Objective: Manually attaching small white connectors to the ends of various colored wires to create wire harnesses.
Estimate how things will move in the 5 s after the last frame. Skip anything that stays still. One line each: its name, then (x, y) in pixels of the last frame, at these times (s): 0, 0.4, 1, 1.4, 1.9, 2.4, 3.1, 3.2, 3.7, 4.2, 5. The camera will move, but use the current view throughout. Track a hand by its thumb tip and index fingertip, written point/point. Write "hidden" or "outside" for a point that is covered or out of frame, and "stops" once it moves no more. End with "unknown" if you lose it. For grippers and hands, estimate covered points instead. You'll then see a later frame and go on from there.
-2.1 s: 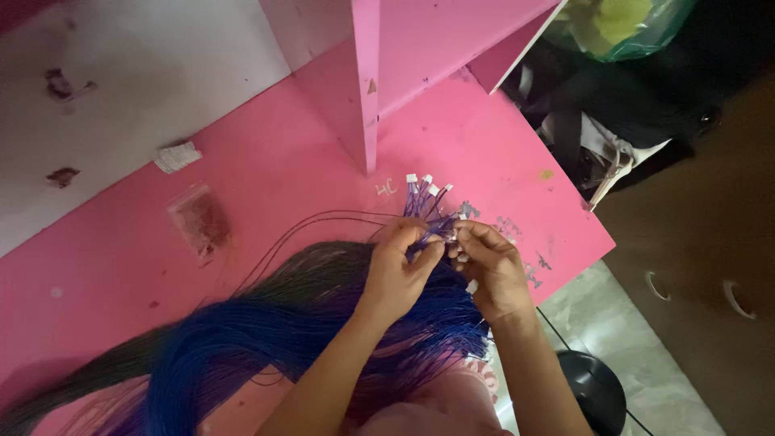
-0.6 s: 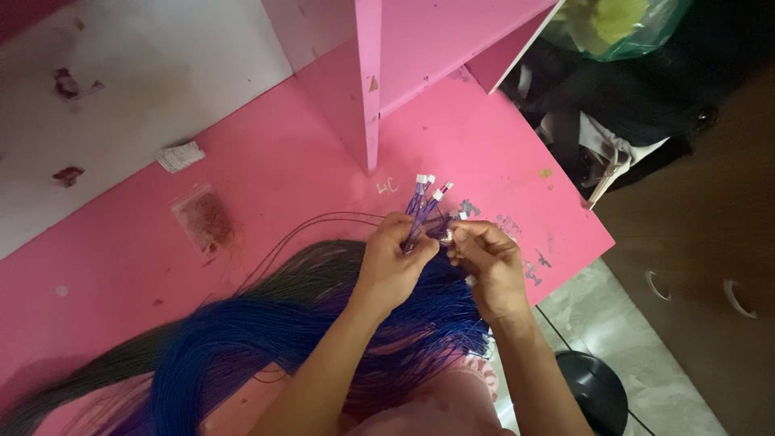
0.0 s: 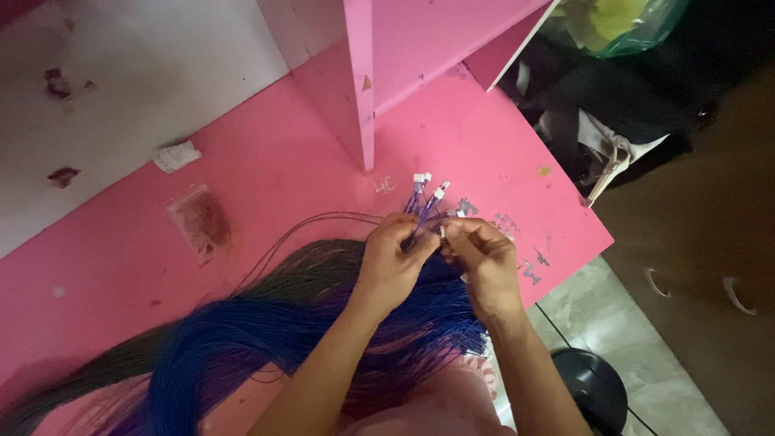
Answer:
left hand: (434, 239)/(424, 241) (422, 241)/(427, 227) (433, 241)/(431, 237) (427, 241)/(424, 243) (429, 238)/(427, 243) (438, 232)/(436, 237) (408, 238)/(424, 225) (408, 241)/(425, 231) (438, 251)/(439, 246) (444, 243)/(435, 243) (443, 243)/(432, 251)
right hand: (453, 230)/(447, 226) (470, 225)/(463, 223) (469, 232)/(456, 229) (468, 231)/(456, 228) (468, 231)/(456, 227) (467, 230)/(458, 230) (459, 241)/(461, 227) (461, 239)/(460, 227) (470, 232)/(479, 223) (471, 228)/(475, 225) (476, 228)/(471, 227)

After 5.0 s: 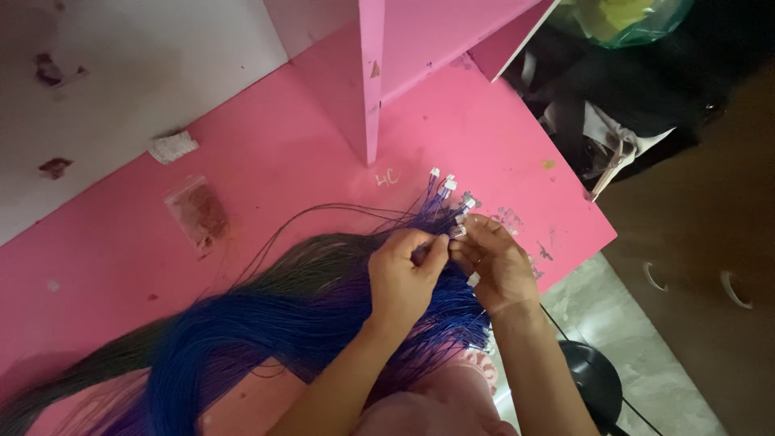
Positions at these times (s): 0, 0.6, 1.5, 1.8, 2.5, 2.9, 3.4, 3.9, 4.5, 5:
left hand: (444, 238)/(432, 246) (443, 237)/(436, 242) (443, 238)/(435, 249) (439, 234)/(432, 252) (442, 230)/(439, 242) (445, 233)/(440, 241) (386, 246)/(394, 232) (443, 267)/(446, 251) (451, 267)/(446, 261) (454, 265)/(446, 264)
right hand: (476, 223)/(472, 222) (475, 223)/(469, 221) (471, 220)/(467, 224) (472, 220)/(466, 222) (470, 221)/(466, 221) (468, 222)/(464, 220) (474, 262)/(470, 250) (481, 261)/(476, 242) (476, 259)/(473, 240) (470, 257)/(467, 249)

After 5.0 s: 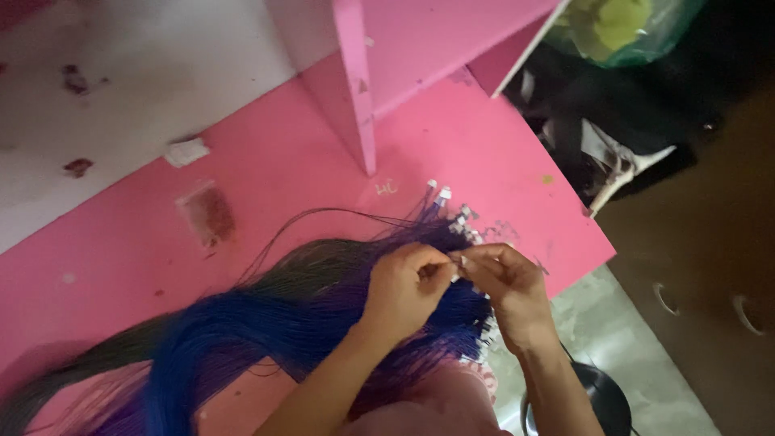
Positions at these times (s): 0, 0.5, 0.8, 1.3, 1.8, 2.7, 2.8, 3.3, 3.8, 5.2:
small clear zip bag of red clips: (207, 214) (181, 224) (193, 225) (284, 247) (482, 225) (456, 280) (449, 282) (447, 280) (445, 252) (416, 200)
bundle of blue and purple wires with white connectors: (446, 312) (409, 298) (411, 302) (395, 292) (412, 311) stops
left hand: (452, 270)/(444, 269) (216, 231)/(164, 217) (199, 245)/(168, 236) (265, 280)/(236, 251) (411, 265)/(409, 218) (433, 246)/(435, 244) (429, 245)/(433, 246) (423, 246)/(425, 247) (424, 246)/(429, 231) (387, 210)/(392, 188)
right hand: (469, 263)/(466, 255) (491, 256)/(485, 246) (522, 228)/(514, 219) (441, 296)/(428, 230) (458, 202)/(437, 207) (432, 258)/(428, 265) (434, 257)/(428, 263) (434, 260)/(428, 262) (433, 239)/(430, 242) (426, 180)/(442, 168)

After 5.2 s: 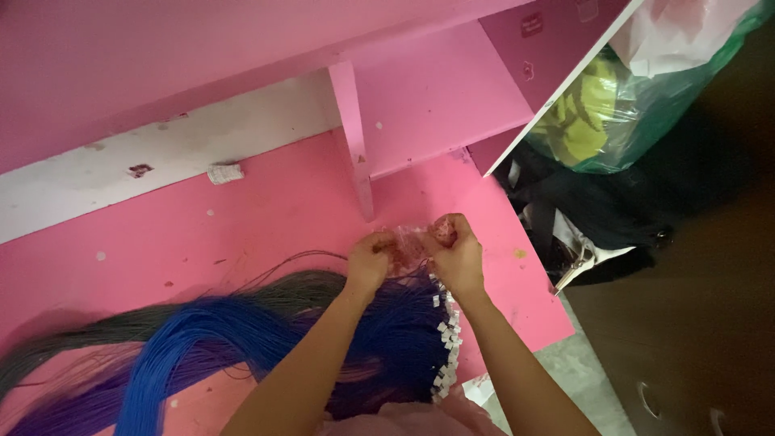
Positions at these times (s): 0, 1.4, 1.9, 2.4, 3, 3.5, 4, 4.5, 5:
small clear zip bag of red clips: (404, 248) (309, 232) stops
bundle of blue and purple wires with white connectors: (390, 339) (390, 339) (385, 323) (393, 334) (393, 340) (399, 348) (392, 350) (391, 343) (392, 337)
small heap of red clips: (443, 229) (401, 249) stops
left hand: (386, 254)/(395, 236) (401, 231)/(400, 227) (412, 233)/(415, 223) (414, 276)/(419, 270) (414, 285)/(416, 273) (417, 287)/(414, 278) (407, 284)/(407, 273) (381, 239)/(376, 237) (385, 239)/(379, 232)
right hand: (420, 234)/(435, 227) (429, 267)/(433, 265) (428, 266)/(432, 261) (427, 273)/(420, 275) (429, 276)/(425, 286) (425, 277)/(421, 284) (416, 278)/(417, 287) (434, 258)/(433, 250) (426, 249)/(420, 244)

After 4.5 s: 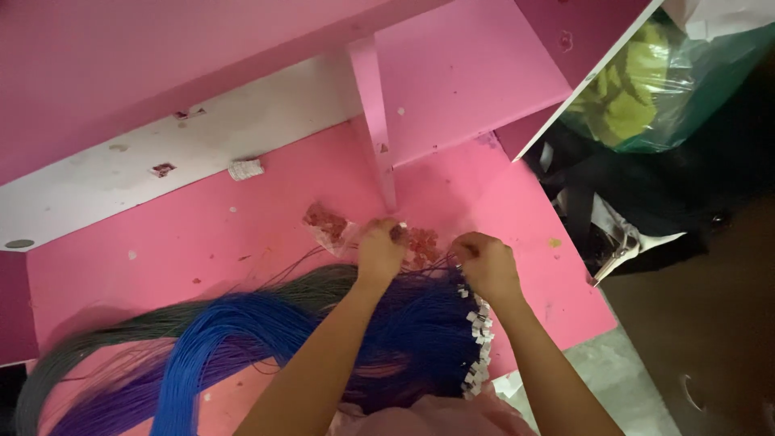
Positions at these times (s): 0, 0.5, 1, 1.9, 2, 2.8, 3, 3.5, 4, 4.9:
left hand: (402, 229)/(396, 227) (406, 228)/(400, 222) (415, 260)/(416, 248) (435, 275)/(434, 260) (437, 274)/(437, 262) (435, 272)/(434, 258) (439, 271)/(441, 257) (435, 272)/(441, 260) (382, 234)/(383, 231) (404, 254)/(406, 240)
right hand: (457, 247)/(456, 239) (449, 239)/(443, 234) (438, 254)/(427, 257) (450, 262)/(449, 245) (451, 261)/(449, 246) (452, 269)/(442, 267) (452, 264)/(443, 265) (450, 263)/(443, 268) (457, 292)/(460, 279) (468, 274)/(457, 267)

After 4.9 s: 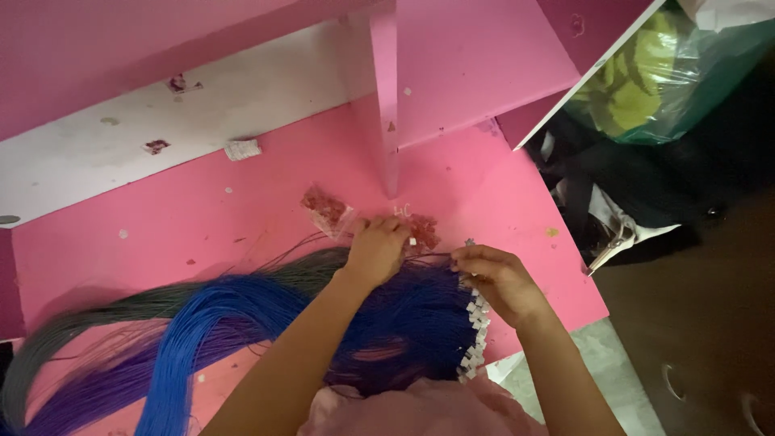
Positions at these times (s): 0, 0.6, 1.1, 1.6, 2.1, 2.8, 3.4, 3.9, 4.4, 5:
bundle of blue and purple wires with white connectors: (409, 317) (408, 316) (412, 320) (418, 322) (420, 325) (424, 327) (408, 323) (411, 323) (418, 325) (418, 325)
left hand: (402, 243)/(405, 229) (370, 208)/(372, 200) (430, 255)/(434, 246) (443, 266)/(443, 252) (440, 269)/(442, 256) (444, 265)/(445, 252) (405, 242)/(399, 230) (424, 249)/(429, 240) (449, 271)/(451, 252) (445, 273)/(447, 259)
right hand: (468, 263)/(457, 256) (460, 247)/(449, 247) (458, 267)/(455, 252) (451, 263)/(451, 248) (454, 263)/(445, 261) (457, 261)/(448, 259) (458, 272)/(458, 271) (462, 261)/(452, 260) (467, 264)/(456, 267) (462, 273)/(455, 268)

